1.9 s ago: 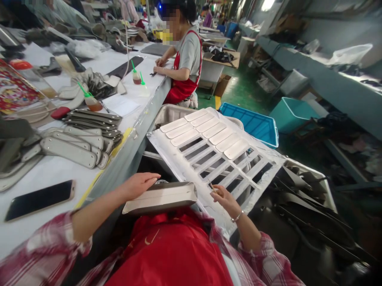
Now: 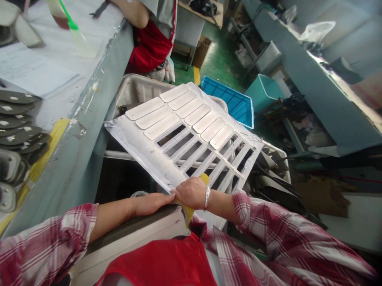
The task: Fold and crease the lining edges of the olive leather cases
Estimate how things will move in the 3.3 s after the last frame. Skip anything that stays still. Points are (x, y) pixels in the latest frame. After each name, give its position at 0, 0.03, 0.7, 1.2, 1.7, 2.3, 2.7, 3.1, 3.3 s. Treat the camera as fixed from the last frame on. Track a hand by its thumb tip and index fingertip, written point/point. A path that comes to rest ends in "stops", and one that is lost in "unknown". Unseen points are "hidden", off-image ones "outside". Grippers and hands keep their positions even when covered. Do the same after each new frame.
olive leather case with white lining: (133, 240) (132, 240) (132, 248) (129, 253) (136, 252) (131, 251) (133, 253) (134, 253) (135, 257)
yellow notched creasing tool: (191, 203) (191, 203) (186, 205) (168, 205) (183, 186) (217, 234) (219, 244) (217, 235) (214, 226)
left hand: (174, 195)/(175, 206) (174, 196)/(175, 207) (170, 209)/(174, 214) (150, 214)/(155, 210) (139, 224)/(141, 203) (189, 239)/(178, 201) (189, 231)/(181, 205) (184, 228)/(186, 204) (185, 231)/(192, 209)
right hand: (172, 192)/(181, 195) (172, 192)/(181, 195) (164, 198)/(175, 199) (142, 202)/(154, 200) (167, 184)/(169, 178) (205, 223)/(210, 227) (210, 244)/(207, 232) (213, 237)/(201, 220) (216, 226)/(204, 210)

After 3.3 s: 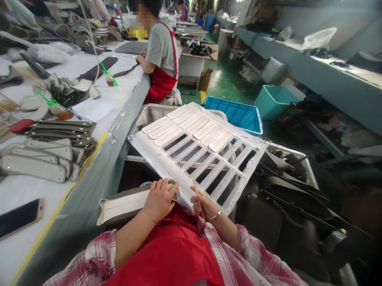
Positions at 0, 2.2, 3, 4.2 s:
yellow notched creasing tool: (198, 199) (188, 190) (184, 199) (180, 197)
left hand: (173, 199)/(179, 182) (171, 201)/(179, 188) (171, 199)/(177, 180) (164, 193)/(173, 179)
right hand: (197, 195)/(192, 190) (186, 193)/(183, 198) (184, 204)/(190, 196) (178, 199)/(180, 197)

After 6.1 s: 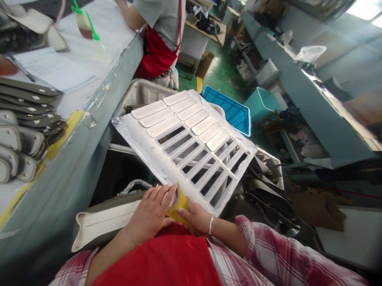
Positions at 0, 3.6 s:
yellow notched creasing tool: (180, 207) (193, 185)
left hand: (174, 216)/(175, 186) (170, 221)/(170, 196)
right hand: (177, 209)/(176, 204) (182, 186)/(179, 191)

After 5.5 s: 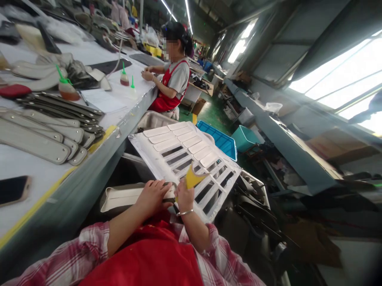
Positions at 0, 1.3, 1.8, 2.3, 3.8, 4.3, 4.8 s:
olive leather case with white lining: (135, 198) (140, 195) (141, 194) (140, 197) hidden (149, 190) (147, 191)
yellow notched creasing tool: (192, 180) (190, 165) (187, 162) hidden (113, 169) (119, 171) (125, 172)
right hand: (184, 176)/(181, 181) (184, 161)/(180, 168) (180, 160)/(178, 166) unknown

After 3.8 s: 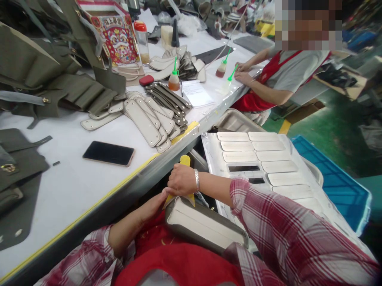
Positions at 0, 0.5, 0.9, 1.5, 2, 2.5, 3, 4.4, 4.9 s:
olive leather case with white lining: hidden (211, 231) (208, 229) (208, 229) (205, 229) (205, 234) (202, 229) hidden (202, 227)
yellow notched creasing tool: (184, 179) (187, 182) (192, 186) (198, 197) (195, 194) (201, 202) (201, 205) hidden (225, 228)
right hand: (165, 191)/(174, 187) (168, 194)/(174, 193) (170, 194)/(177, 192) (181, 191)/(182, 193) (178, 188)/(185, 190) (183, 192)/(187, 196) (190, 193)/(189, 191) unknown

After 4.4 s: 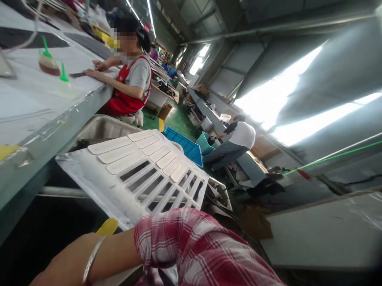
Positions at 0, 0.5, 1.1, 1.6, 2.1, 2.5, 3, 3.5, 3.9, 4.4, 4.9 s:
olive leather case with white lining: hidden outside outside outside outside outside (77, 275) (83, 268) (80, 283) (83, 276) (90, 281)
yellow notched creasing tool: hidden (89, 269) outside outside outside outside outside outside outside outside outside

